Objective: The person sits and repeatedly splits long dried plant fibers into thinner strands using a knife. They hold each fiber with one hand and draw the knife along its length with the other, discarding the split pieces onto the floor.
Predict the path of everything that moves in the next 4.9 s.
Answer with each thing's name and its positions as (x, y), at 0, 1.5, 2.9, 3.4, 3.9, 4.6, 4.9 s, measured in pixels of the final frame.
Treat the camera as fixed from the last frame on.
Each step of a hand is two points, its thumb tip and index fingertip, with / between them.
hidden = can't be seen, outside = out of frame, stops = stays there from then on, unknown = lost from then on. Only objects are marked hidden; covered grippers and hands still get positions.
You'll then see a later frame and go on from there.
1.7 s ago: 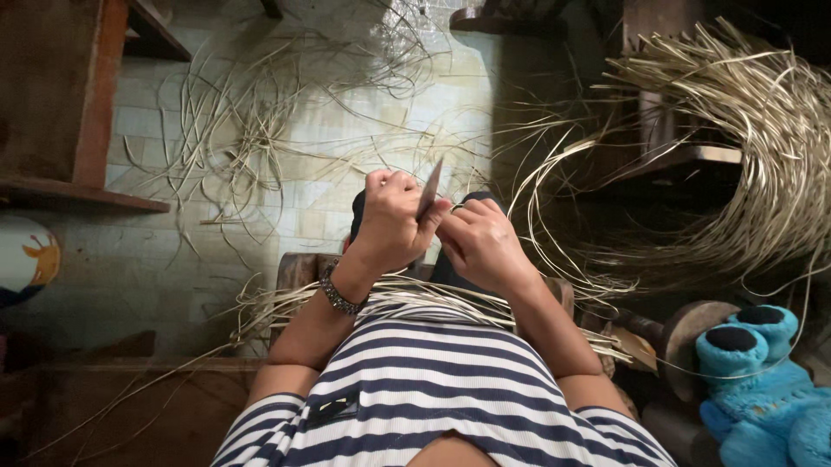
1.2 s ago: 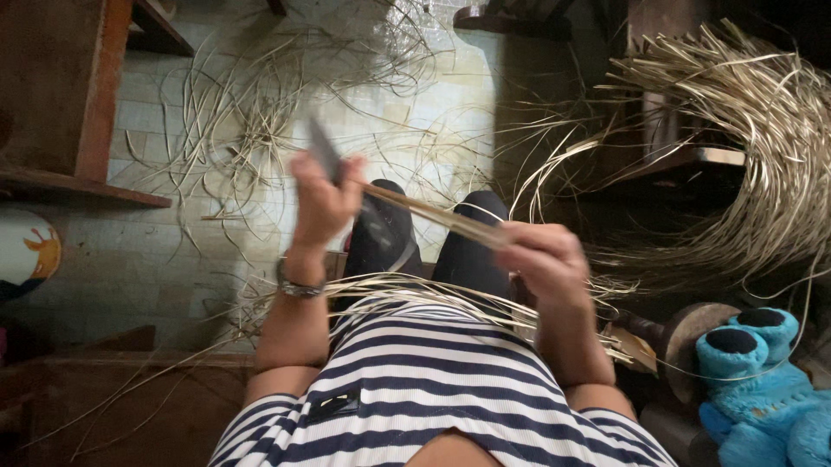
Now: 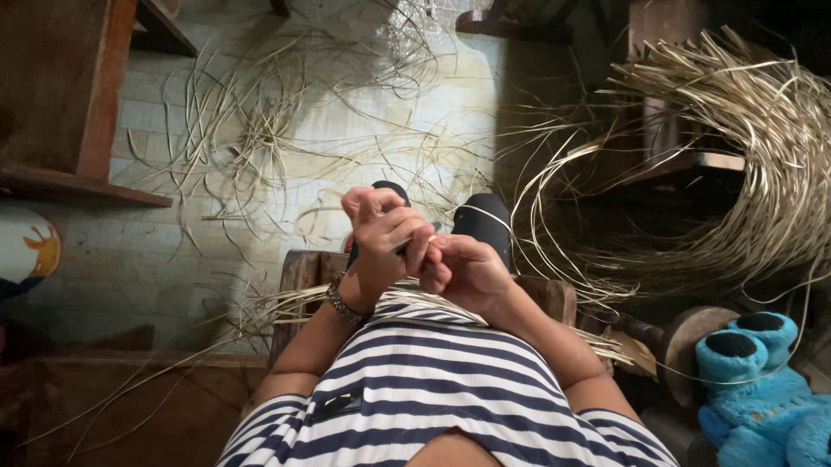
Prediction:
black-handled knife: (404, 244) (425, 229) (282, 142) (351, 159) (424, 178) (336, 151) (277, 146)
long dried fiber strip: (432, 240) (448, 232) (523, 173) (446, 179) (443, 194) (474, 205) (476, 206)
left hand: (437, 229)/(427, 233) (452, 234)/(427, 240) (289, 115)/(289, 147) (440, 170)/(425, 186) (445, 173)/(424, 190) (352, 133)/(336, 155) (281, 120)/(280, 151)
right hand: (440, 243)/(434, 256) (436, 265)/(451, 261) (782, 240)/(778, 233) (441, 197)/(440, 211) (444, 205)/(442, 216) (548, 232)/(545, 245) (572, 232)/(565, 239)

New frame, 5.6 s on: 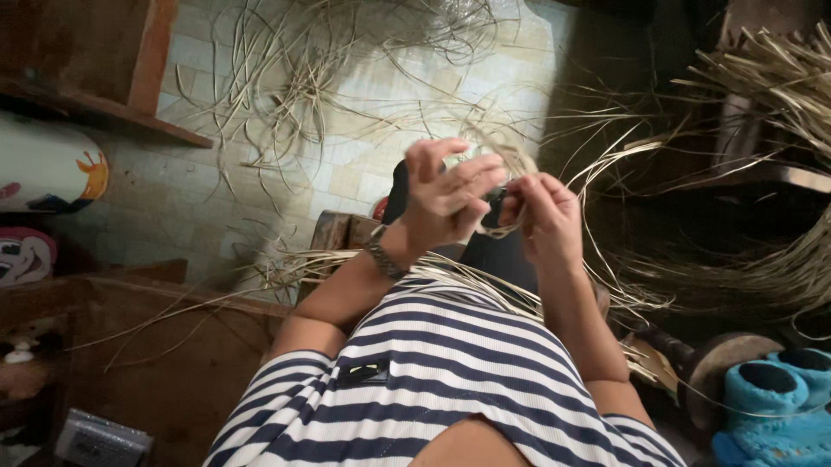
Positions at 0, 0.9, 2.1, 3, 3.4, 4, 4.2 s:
black-handled knife: (483, 197) (437, 192) (466, 167) (414, 126) (331, 117) (359, 143) (437, 191)
long dried fiber strip: (513, 156) (492, 178) (521, 179) (545, 198) (584, 200) (634, 138) (490, 194)
left hand: (488, 210)/(503, 180) (451, 153)/(434, 159) (491, 165)/(484, 163) (440, 118)/(426, 137) (347, 95)/(348, 126) (382, 125)/(377, 132) (468, 201)/(466, 188)
right hand: (527, 181)/(513, 189) (520, 201)/(508, 212) (516, 195)/(514, 203) (589, 223)/(589, 216) (733, 257)/(731, 282) (614, 183)/(599, 180) (519, 222)/(507, 203)

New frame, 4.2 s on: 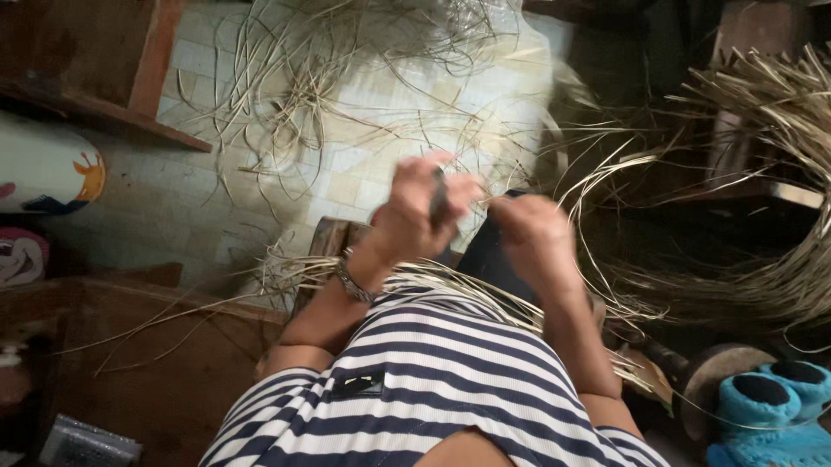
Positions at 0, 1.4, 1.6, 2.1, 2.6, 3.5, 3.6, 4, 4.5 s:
black-handled knife: (439, 197) (369, 131) (358, 129) (412, 148) (473, 169) (329, 100) (337, 104) (372, 123) (422, 150)
long dried fiber strip: (491, 201) (586, 226) (583, 198) (513, 172) (512, 195) (642, 159) (584, 157) (519, 178) (520, 181)
left hand: (469, 208)/(468, 195) (384, 113)/(378, 132) (369, 106)/(359, 124) (507, 183)/(485, 193) (497, 162)/(472, 173) (344, 75)/(330, 93) (366, 91)/(341, 80) (516, 206)/(518, 186) (450, 134)/(431, 143)
right hand: (518, 230)/(506, 211) (778, 339)/(749, 350) (819, 313)/(812, 320) (493, 207)/(492, 207) (507, 205)/(504, 214) (674, 215)/(668, 226) (615, 199)/(607, 205) (519, 193)/(509, 208) (566, 210)/(559, 216)

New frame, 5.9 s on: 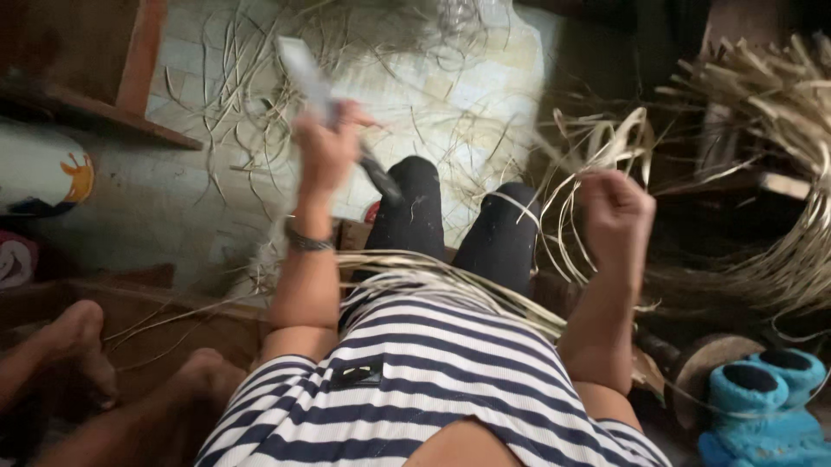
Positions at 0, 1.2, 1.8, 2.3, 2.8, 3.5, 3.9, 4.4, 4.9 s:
black-handled knife: (339, 123) (532, 114) (352, 88) (415, 176) (239, 166) (148, 235) (270, 179) (351, 191) (479, 188)
long dried fiber strip: (591, 149) (570, 93) (604, 176) (637, 118) (512, 196) (435, 265) hidden hidden hidden
left hand: (349, 105)/(367, 130) (555, 117)/(527, 142) (369, 64)/(351, 90) (421, 166)/(447, 162) (189, 131)/(231, 148) (139, 207)/(135, 242) (278, 158)/(301, 169) (363, 167)/(390, 183) (511, 165)/(504, 186)
right hand: (588, 179)/(582, 185) (546, 151)/(551, 155) (741, 226)/(742, 217) (619, 189)/(591, 188) (582, 248)/(580, 259) (617, 355)/(629, 353) (624, 222)/(635, 216) (544, 184)/(546, 190) (496, 214)/(482, 210)

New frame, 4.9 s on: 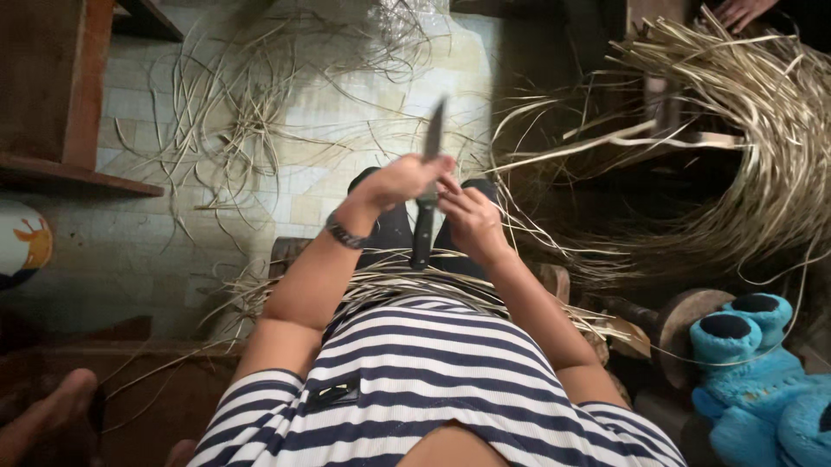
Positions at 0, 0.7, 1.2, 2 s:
black-handled knife: (428, 184) (451, 196) (433, 180) (371, 159)
long dried fiber strip: (500, 167) (516, 183) (542, 197) (430, 174)
left hand: (454, 157)/(454, 179) (481, 187)/(481, 210) (439, 155)/(473, 179) (395, 169)/(393, 173)
right hand: (453, 208)/(438, 206) (599, 134)/(606, 146) (461, 186)/(459, 175) (454, 188)/(461, 152)

